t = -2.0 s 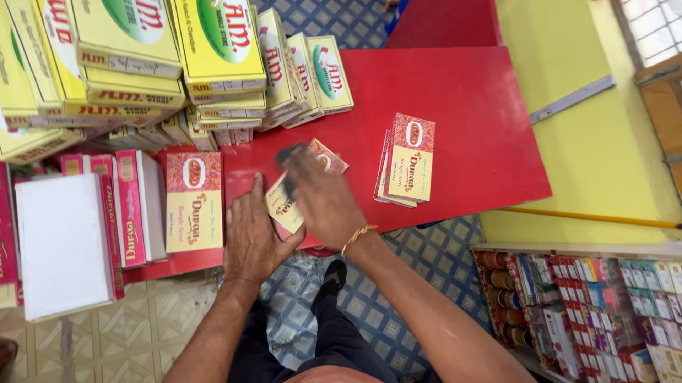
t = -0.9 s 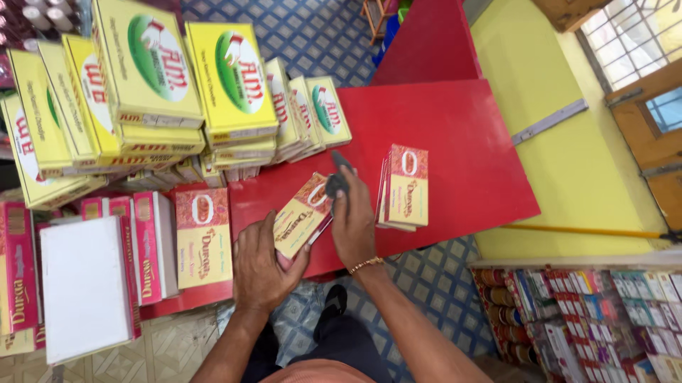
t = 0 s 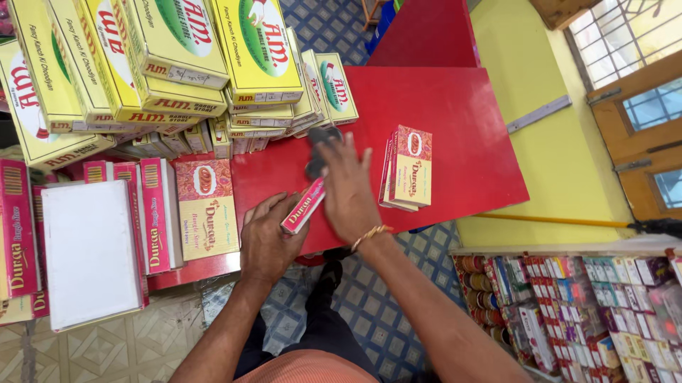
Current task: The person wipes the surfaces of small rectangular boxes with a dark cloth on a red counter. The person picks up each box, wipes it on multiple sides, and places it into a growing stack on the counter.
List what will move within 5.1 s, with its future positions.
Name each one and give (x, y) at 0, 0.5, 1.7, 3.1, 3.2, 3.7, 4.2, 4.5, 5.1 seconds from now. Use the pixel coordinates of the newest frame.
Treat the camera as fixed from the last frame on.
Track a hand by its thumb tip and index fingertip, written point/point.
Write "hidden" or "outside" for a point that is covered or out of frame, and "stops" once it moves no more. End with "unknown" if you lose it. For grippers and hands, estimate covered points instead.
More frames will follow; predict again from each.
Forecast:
dark gray cloth: (321, 149) (255, 197) (366, 150) (323, 150) (284, 191) (402, 200) (528, 311) (499, 343) outside
pink and cream Durga box: (309, 202) (297, 179) (315, 191) (313, 231) (298, 197) (350, 227) (447, 291) (451, 299) (468, 369)
left hand: (306, 221)/(297, 194) (289, 222)/(277, 204) (325, 212)/(311, 206) (285, 185)/(317, 168) (265, 184)/(296, 159) (348, 193)/(370, 188) (485, 244)/(473, 233) (481, 282)/(462, 266) (500, 344)/(506, 345)
right hand: (328, 169)/(323, 142) (290, 217)/(264, 192) (378, 174)/(367, 125) (331, 194)/(319, 134) (313, 238)/(284, 184) (402, 219)/(416, 158) (536, 319)/(549, 267) (491, 362)/(506, 308) outside

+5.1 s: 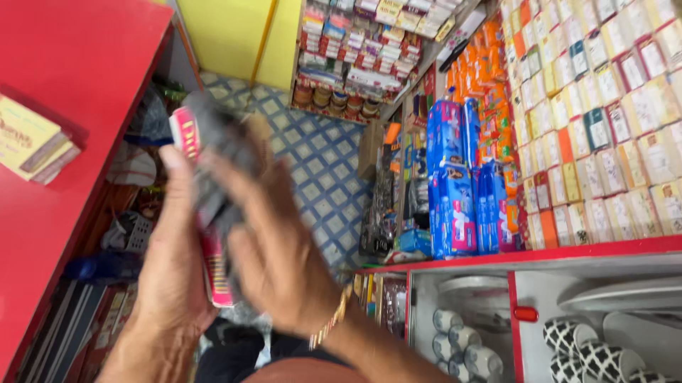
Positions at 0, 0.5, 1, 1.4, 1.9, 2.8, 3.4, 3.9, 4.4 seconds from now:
dark gray cloth: (222, 176) (217, 194) (131, 251) (51, 102) (21, 83) (6, 160) outside (82, 188) outside
pink and cream Durga box: (208, 213) (148, 194) outside (33, 178) (9, 178) (38, 238) (16, 246) (29, 217) outside
left hand: (185, 168)/(247, 157) (140, 185)/(166, 158) outside (13, 191)/(85, 154) (55, 195)/outside (102, 264)/outside (87, 264)/outside (40, 215)/outside outside
right hand: (245, 221)/(225, 164) (217, 200)/(212, 154) (129, 235)/(117, 186) (63, 166)/(41, 81) (67, 108)/outside (20, 141)/outside (48, 261)/outside (81, 178)/(63, 158) outside

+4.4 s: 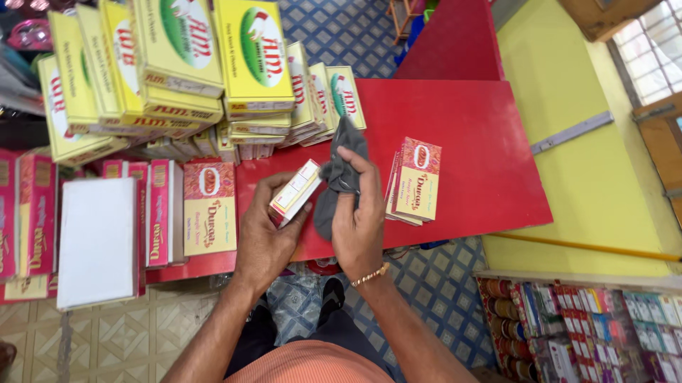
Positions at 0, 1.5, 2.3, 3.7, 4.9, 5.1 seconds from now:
dark gray cloth: (339, 176) (325, 178) (343, 219) (298, 192) (457, 202) (457, 202)
pink and cream Durga box: (295, 194) (286, 222) (278, 255) (259, 205) (407, 222) (432, 211)
left hand: (307, 209)/(291, 182) (267, 191)/(304, 181) (280, 199)/(315, 224) (230, 174)/(273, 177) (404, 197)/(384, 180) (426, 216)/(409, 188)
right hand: (346, 193)/(338, 155) (305, 224)/(292, 173) (339, 197)/(303, 157) (303, 244)/(274, 204) (456, 227)/(436, 206) (488, 167)/(480, 151)

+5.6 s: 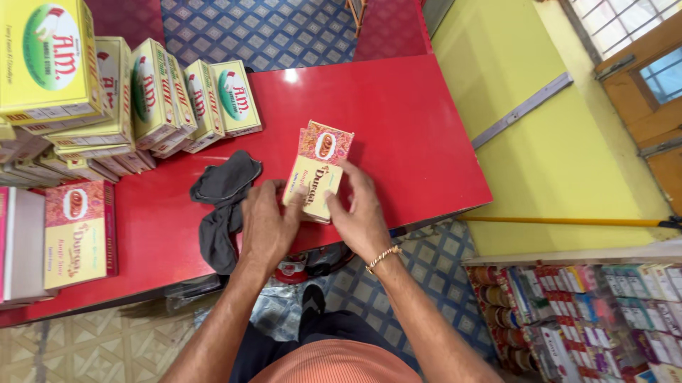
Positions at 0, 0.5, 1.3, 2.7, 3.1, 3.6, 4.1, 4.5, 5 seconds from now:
dark gray cloth: (224, 206) (189, 219) (36, 289) outside (68, 165) (99, 164) (34, 189) (67, 178) (13, 210)
pink and cream Durga box: (77, 233) (77, 233) (159, 228) (162, 211) (155, 207) (164, 210) (165, 202) (159, 202) (168, 200)
left hand: (297, 192)/(278, 182) (238, 219)/(254, 205) (178, 265)/(141, 211) (155, 242)/(154, 230) (175, 250)/(141, 206) (167, 252)/(129, 201) (164, 253)/(112, 190) (167, 251)/(107, 191) (170, 250)/(115, 187)
right hand: (331, 195)/(343, 162) (231, 250)/(242, 184) (175, 271)/(203, 225) (141, 245)/(113, 216) (202, 174)/(169, 131) (190, 202)/(178, 163) (141, 228)/(145, 189) (160, 212)/(159, 180) (138, 249)/(124, 212)

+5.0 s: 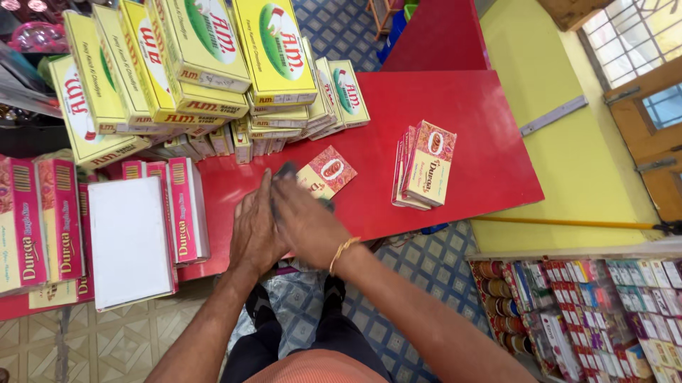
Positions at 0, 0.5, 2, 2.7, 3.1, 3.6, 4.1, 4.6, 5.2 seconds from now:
dark gray cloth: (283, 186) (337, 180) (352, 172) (319, 208) (300, 188) (326, 154) (280, 191) (290, 189) (314, 189)
left hand: (300, 230)/(263, 170) (300, 207)/(258, 170) (321, 231)/(297, 189) (308, 224)/(264, 177) (306, 224)/(267, 174) (309, 229)/(264, 175) (302, 225)/(255, 174) (307, 222)/(261, 172) (314, 228)/(262, 173)
right hand: (280, 227)/(273, 194) (334, 187)/(334, 161) (358, 185)/(352, 155) (314, 202)/(310, 182) (309, 213)/(290, 191) (319, 175)/(313, 149) (280, 223)/(266, 195) (304, 207)/(288, 183) (321, 213)/(305, 186)

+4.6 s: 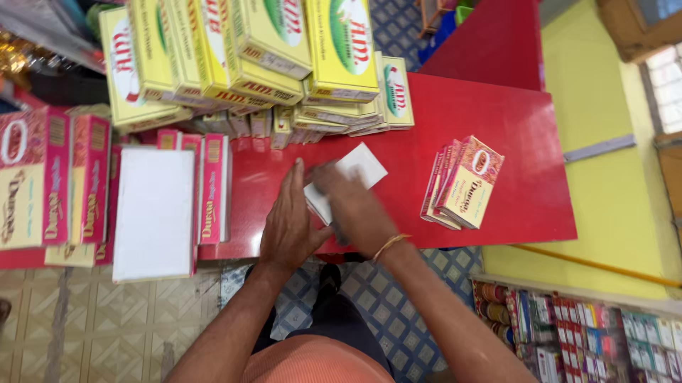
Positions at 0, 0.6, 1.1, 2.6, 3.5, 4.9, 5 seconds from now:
dark gray cloth: (322, 181) (347, 186) (368, 182) (301, 198) (350, 194) (340, 199) (345, 184)
pink and cream Durga box: (346, 181) (346, 183) (336, 191) (334, 178) (344, 203) (317, 206) (327, 212)
left hand: (331, 217)/(297, 159) (338, 224)/(297, 160) (347, 215)/(296, 196) (317, 215)/(311, 196) (349, 214)/(342, 190) (309, 183)/(343, 185) (316, 189)/(346, 185)
right hand: (332, 201)/(321, 175) (349, 211)/(338, 181) (371, 198)/(369, 170) (299, 226)/(288, 198) (368, 216)/(351, 180) (349, 195)/(352, 155) (349, 181)/(357, 145)

